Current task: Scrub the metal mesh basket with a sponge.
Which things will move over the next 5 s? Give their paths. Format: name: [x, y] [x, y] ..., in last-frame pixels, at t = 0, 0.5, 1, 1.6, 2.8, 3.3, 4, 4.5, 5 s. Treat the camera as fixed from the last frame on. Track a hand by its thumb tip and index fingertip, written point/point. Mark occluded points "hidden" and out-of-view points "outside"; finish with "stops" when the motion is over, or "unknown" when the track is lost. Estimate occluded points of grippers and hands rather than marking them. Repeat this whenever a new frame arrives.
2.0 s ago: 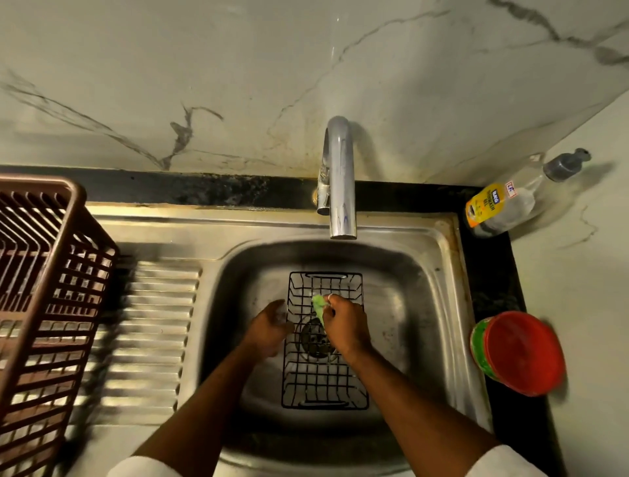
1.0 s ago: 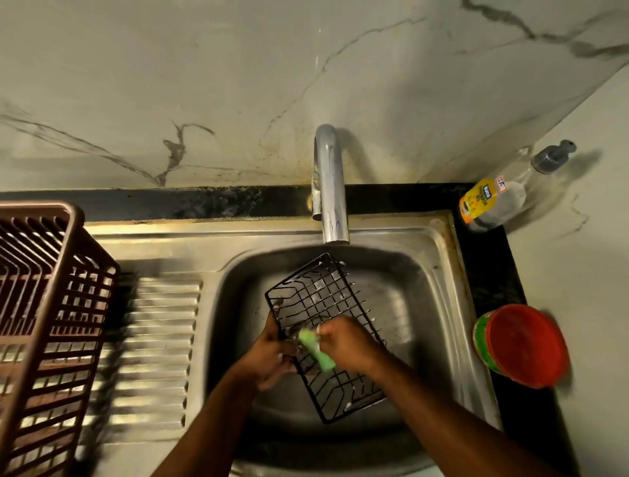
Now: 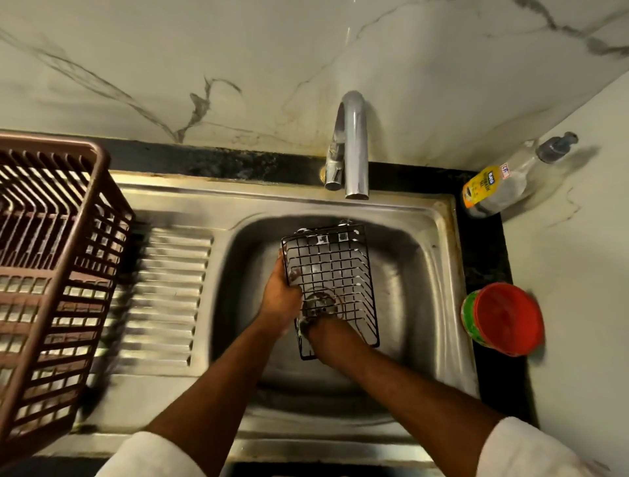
black wire mesh basket: [330, 289] [333, 289] [326, 293] [321, 296] [320, 312] [309, 317] [335, 314] [327, 329] [311, 325]
green sponge: [308, 325] [320, 321] [326, 309] [333, 295] [331, 349] [331, 285] [303, 255] [331, 315] [459, 328]
left hand: [295, 297]/[293, 249] [297, 297]/[293, 245] [295, 288]/[290, 246] [295, 274]/[294, 253] [293, 290]/[298, 259] [285, 297]/[286, 277] [308, 300]/[304, 296] [286, 319]/[290, 307] [273, 311]/[275, 302]
right hand: [312, 337]/[308, 334] [322, 332]/[319, 327] [338, 348]/[337, 343] [337, 305]/[337, 303] [333, 341]/[329, 341] [337, 287]/[336, 288] [306, 262]/[301, 259] [342, 316]/[330, 304] [467, 336]/[477, 319]

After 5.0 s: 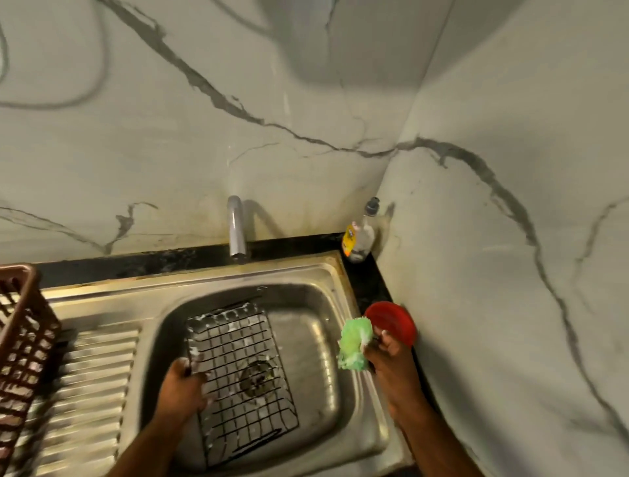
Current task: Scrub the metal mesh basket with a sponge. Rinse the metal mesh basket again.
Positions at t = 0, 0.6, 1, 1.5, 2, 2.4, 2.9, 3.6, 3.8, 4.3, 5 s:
black wire mesh basket: [240, 382] [250, 379] [256, 378] [259, 370] [236, 372] [233, 369] [241, 368] [239, 373] stops
green sponge: [354, 343] [383, 322] [381, 327] [376, 326] [381, 323] stops
chrome tap lever: [240, 254] [240, 254] [240, 254] [240, 254] [240, 254] [241, 252] [239, 252] [227, 258] stops
left hand: [203, 379]/[203, 368] [212, 388]/[213, 367] [216, 383]/[220, 367] [218, 379]/[219, 358] [191, 365]/[197, 359] [191, 371]/[196, 355] [203, 367]/[204, 352] [201, 375]/[203, 358] stops
right hand: [356, 345]/[364, 331] [388, 325]/[395, 317] [389, 331]/[392, 323] [379, 320]/[383, 315] [266, 277]/[267, 278] [244, 257]/[246, 258] [239, 253]/[236, 256] [235, 276]/[233, 283] [233, 280]/[231, 289] [218, 259]/[224, 269] [251, 301]/[247, 295]

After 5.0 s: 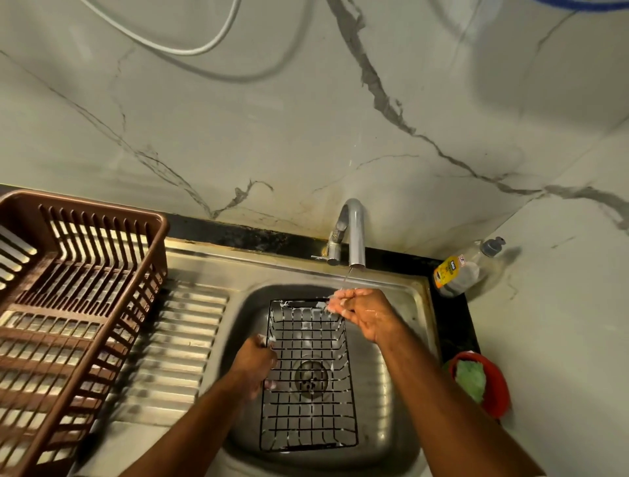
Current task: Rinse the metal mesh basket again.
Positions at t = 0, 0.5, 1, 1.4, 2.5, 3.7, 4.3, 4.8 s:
black wire mesh basket: [308, 376] [312, 370] [328, 343] [351, 330] [352, 331] [357, 344] [364, 340] [366, 342]
left hand: [271, 362]/[276, 348] [285, 344]/[290, 330] [303, 315]/[308, 312] [325, 274]/[322, 255] [345, 266]/[339, 271] [375, 293]/[360, 271] [392, 281]/[370, 260] [375, 278]/[355, 268]
right hand: [338, 307]/[336, 300] [332, 304]/[330, 295] [349, 287]/[340, 298] [358, 274]/[347, 302] [369, 298]/[358, 312] [368, 307]/[354, 312] [383, 310]/[375, 311] [385, 313]/[375, 324]

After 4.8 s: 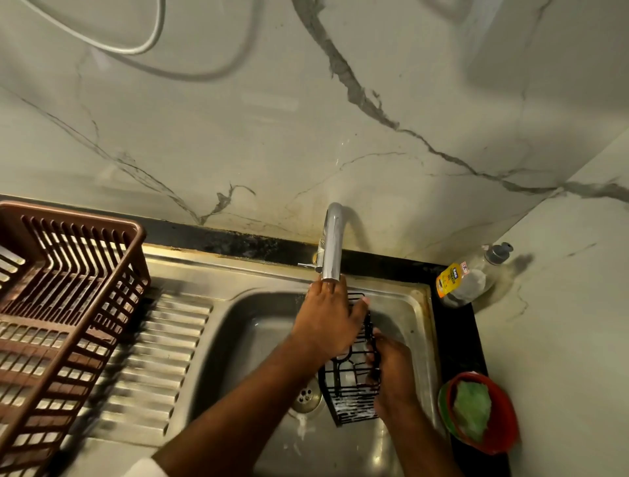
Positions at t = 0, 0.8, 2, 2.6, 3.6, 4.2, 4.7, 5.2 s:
black wire mesh basket: [347, 362] [330, 359] [311, 325] [296, 332] [315, 344] [300, 326] [299, 328] [305, 334]
left hand: [357, 291]/[340, 277] [358, 282]/[336, 292] [293, 282]/[316, 303] [290, 285]/[308, 302] [319, 300]/[336, 312] [282, 298]/[310, 294] [290, 288]/[318, 288] [289, 285]/[318, 284]
right hand: [371, 329]/[359, 341] [348, 318]/[340, 330] [326, 290]/[323, 282] [293, 288]/[313, 268] [315, 285]/[330, 264] [261, 305]/[279, 262] [283, 296]/[301, 262] [282, 296]/[296, 262]

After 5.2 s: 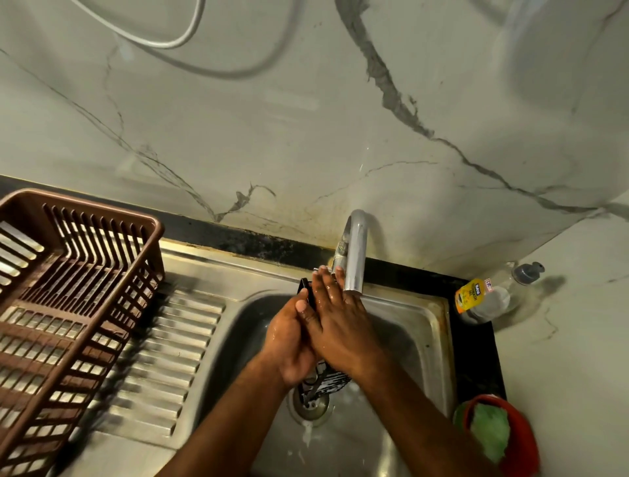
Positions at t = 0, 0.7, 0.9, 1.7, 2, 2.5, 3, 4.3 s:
black wire mesh basket: [320, 344] [331, 354] [321, 343] [317, 357] [329, 340] [329, 339] [314, 342] [307, 352]
left hand: [307, 293]/[336, 293] [300, 294]/[322, 295] [305, 303]/[328, 304] [302, 291]/[299, 331] [321, 272]/[320, 311] [297, 269]/[303, 306] [283, 282]/[287, 318] [266, 309]/[268, 344]
right hand: [299, 303]/[314, 268] [347, 297]/[339, 295] [333, 303]/[327, 297] [328, 287]/[326, 315] [325, 279]/[321, 310] [306, 281]/[326, 272] [313, 285]/[353, 286] [340, 288]/[379, 290]

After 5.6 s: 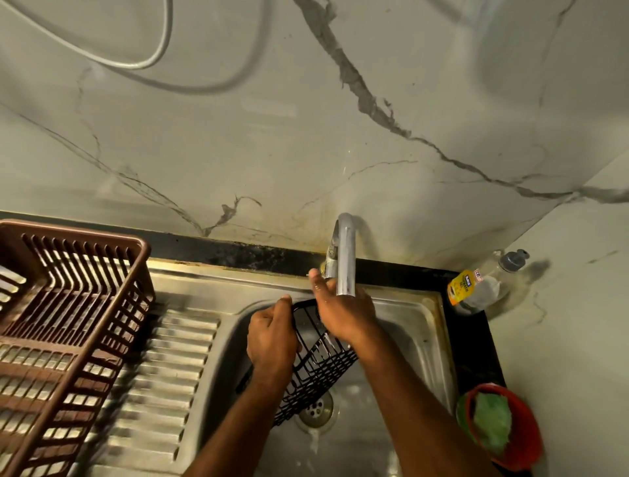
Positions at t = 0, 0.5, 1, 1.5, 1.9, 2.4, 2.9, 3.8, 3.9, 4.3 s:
black wire mesh basket: [307, 356] [314, 345] [307, 350] [311, 347] [307, 348] [308, 346] [309, 337] [308, 347] [312, 345] [318, 346]
left hand: [286, 295]/[295, 326] [284, 285]/[297, 311] [279, 303]/[298, 313] [279, 303]/[291, 333] [271, 305]/[287, 324] [253, 290]/[270, 305] [285, 271]/[281, 314] [273, 293]/[277, 331] [271, 293]/[270, 333] [271, 298]/[289, 320]
right hand: [307, 271]/[326, 288] [283, 285]/[326, 267] [278, 292]/[324, 281] [328, 278]/[360, 291] [315, 269]/[350, 271] [333, 282]/[326, 290] [311, 271]/[329, 268] [321, 285]/[362, 286] [342, 290]/[383, 288] [280, 307]/[331, 295]

